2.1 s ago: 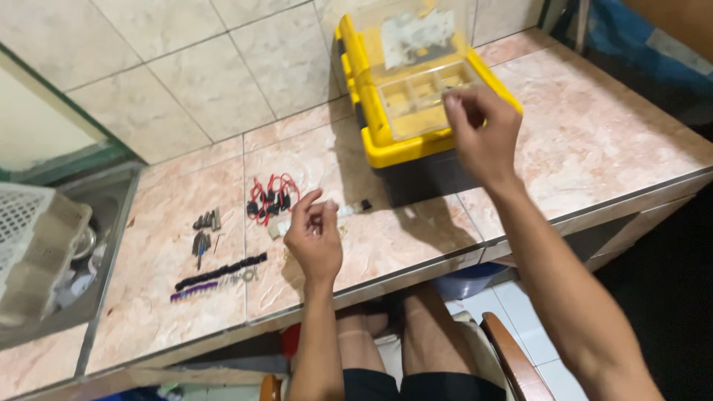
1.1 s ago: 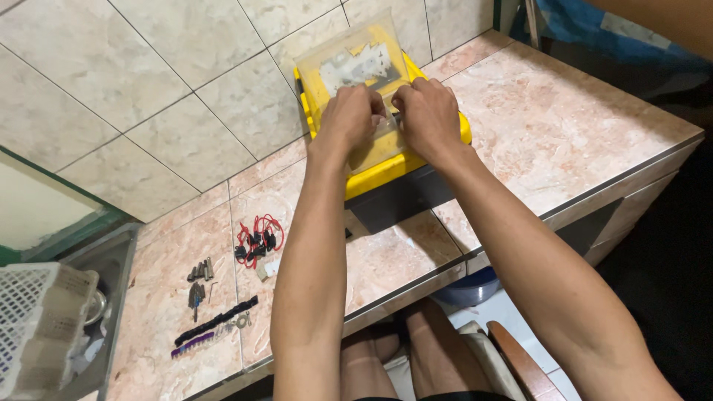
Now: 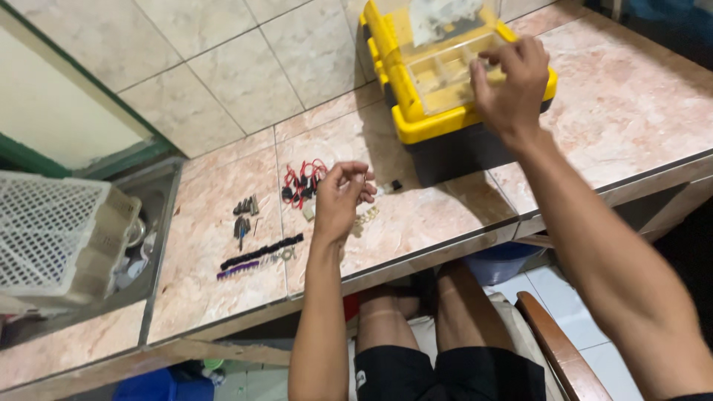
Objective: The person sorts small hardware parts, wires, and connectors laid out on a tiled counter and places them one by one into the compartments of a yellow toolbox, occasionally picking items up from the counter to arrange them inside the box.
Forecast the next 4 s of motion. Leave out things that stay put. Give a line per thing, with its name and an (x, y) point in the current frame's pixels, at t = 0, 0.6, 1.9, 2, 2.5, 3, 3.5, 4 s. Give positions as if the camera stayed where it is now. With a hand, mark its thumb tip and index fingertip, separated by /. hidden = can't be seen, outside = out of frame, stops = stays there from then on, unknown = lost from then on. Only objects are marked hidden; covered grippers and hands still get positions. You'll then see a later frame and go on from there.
small brass ring terminal: hidden (362, 222) (364, 221) (365, 221) (362, 219) (363, 224) (363, 220) (373, 206)
left hand: (361, 174)/(366, 169) (356, 221)/(356, 216) (366, 227)/(361, 217) (366, 227)/(362, 218) (364, 223)/(363, 218) (363, 225)/(359, 217) (360, 224)/(356, 218) (352, 220)/(349, 216)
right hand: (479, 67)/(486, 63) (369, 223)/(367, 215) (370, 229)/(362, 215) (370, 230)/(363, 215) (368, 234)/(365, 217) (368, 232)/(363, 217) (372, 224)/(365, 209) (379, 214)/(377, 200)

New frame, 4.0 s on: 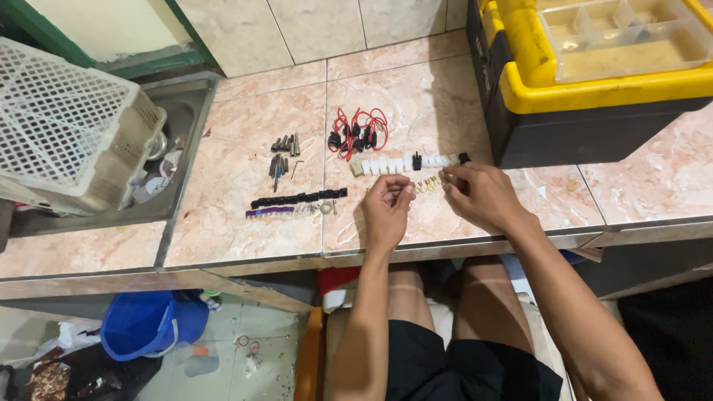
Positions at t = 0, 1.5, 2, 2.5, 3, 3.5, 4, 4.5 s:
left hand: (412, 187)/(409, 183) (366, 187)/(364, 184) (357, 180)/(353, 179) (514, 85)/(510, 80) (614, 27)/(615, 17) (586, 33)/(589, 32) (566, 31)/(562, 26) (448, 191)/(447, 183)
right hand: (448, 188)/(447, 172) (443, 194)/(437, 173) (483, 184)/(478, 174) (662, 54)/(665, 43) (653, 10)/outside (667, 3)/outside (678, 13)/(685, 4) (457, 195)/(454, 181)

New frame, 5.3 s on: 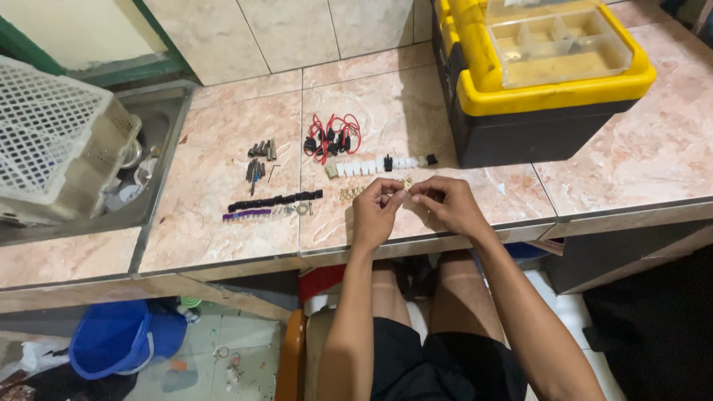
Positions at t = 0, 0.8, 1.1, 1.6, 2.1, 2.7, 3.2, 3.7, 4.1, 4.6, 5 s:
right hand: (416, 201)/(415, 192) (415, 200)/(415, 194) (419, 191)/(418, 189) (420, 194)/(420, 187) (417, 202)/(415, 185) (416, 205)/(411, 189) (414, 207)/(410, 190) (414, 207)/(416, 189) (416, 197)/(420, 179) (419, 187)/(416, 169) (418, 183)/(415, 174)

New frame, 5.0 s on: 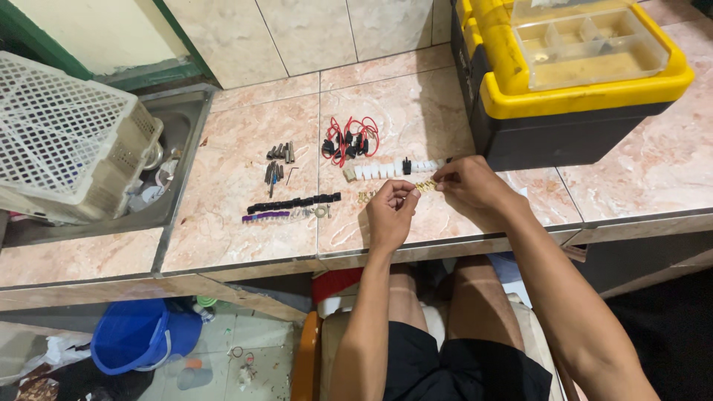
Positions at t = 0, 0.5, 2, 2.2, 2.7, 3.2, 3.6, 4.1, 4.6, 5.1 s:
left hand: (418, 191)/(415, 188) (409, 184)/(405, 181) (514, 47)/(548, 53) (508, 46)/(544, 54) (529, 54)/(532, 44) (526, 45)/(534, 41) (535, 31)/(533, 34) (479, 101)/(487, 95) (418, 202)/(416, 197) (418, 205)/(417, 198)
right hand: (439, 185)/(436, 176) (448, 189)/(446, 169) (572, 32)/(565, 24) (572, 29)/(567, 21) (591, 13)/(588, 5) (593, 10)/(591, 2) (592, 7)/(594, 2) (555, 69)/(561, 62) (430, 205)/(430, 198) (431, 211)/(431, 203)

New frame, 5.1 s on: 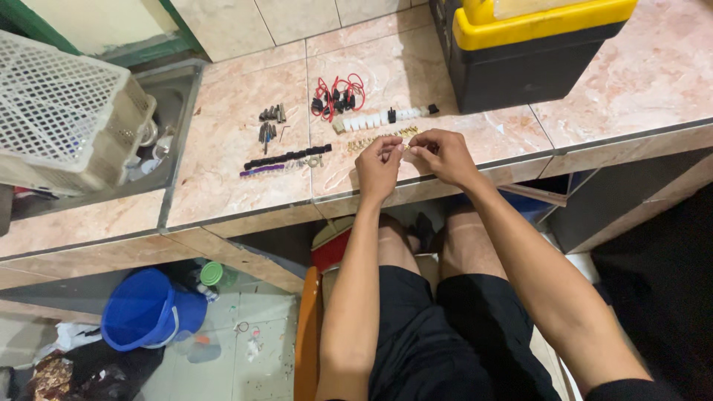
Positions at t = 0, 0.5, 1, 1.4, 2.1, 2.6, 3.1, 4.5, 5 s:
small brass ring terminal: (405, 146) (415, 142) (418, 141) (415, 146) (413, 146) (423, 119) (418, 127) (417, 126) hidden
right hand: (413, 151)/(414, 144) (420, 145)/(421, 139) (422, 142)/(423, 137) (421, 148)/(420, 143) (413, 153)/(414, 135) (430, 130)/(429, 116) (426, 131)/(417, 121) (420, 138)/(422, 134) (404, 145)/(407, 141)

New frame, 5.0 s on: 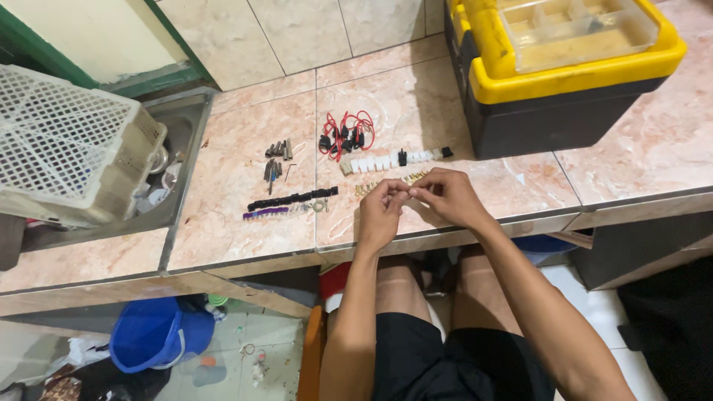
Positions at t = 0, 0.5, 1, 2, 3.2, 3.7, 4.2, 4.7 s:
small brass ring terminal: (408, 192) (409, 195) (375, 208) (343, 191) hidden hidden hidden hidden
left hand: (406, 192)/(408, 188) (406, 197)/(406, 185) (373, 215)/(372, 197) (338, 197)/(343, 188) (376, 180)/(369, 185) (413, 136)/(407, 136) (498, 39)/(497, 29) (489, 31)/(488, 19)
right hand: (411, 194)/(414, 188) (414, 193)/(415, 190) (379, 205)/(382, 200) (386, 184)/(386, 181) (386, 182)/(390, 185) (468, 143)/(471, 141) outside (538, 10)/(545, 9)

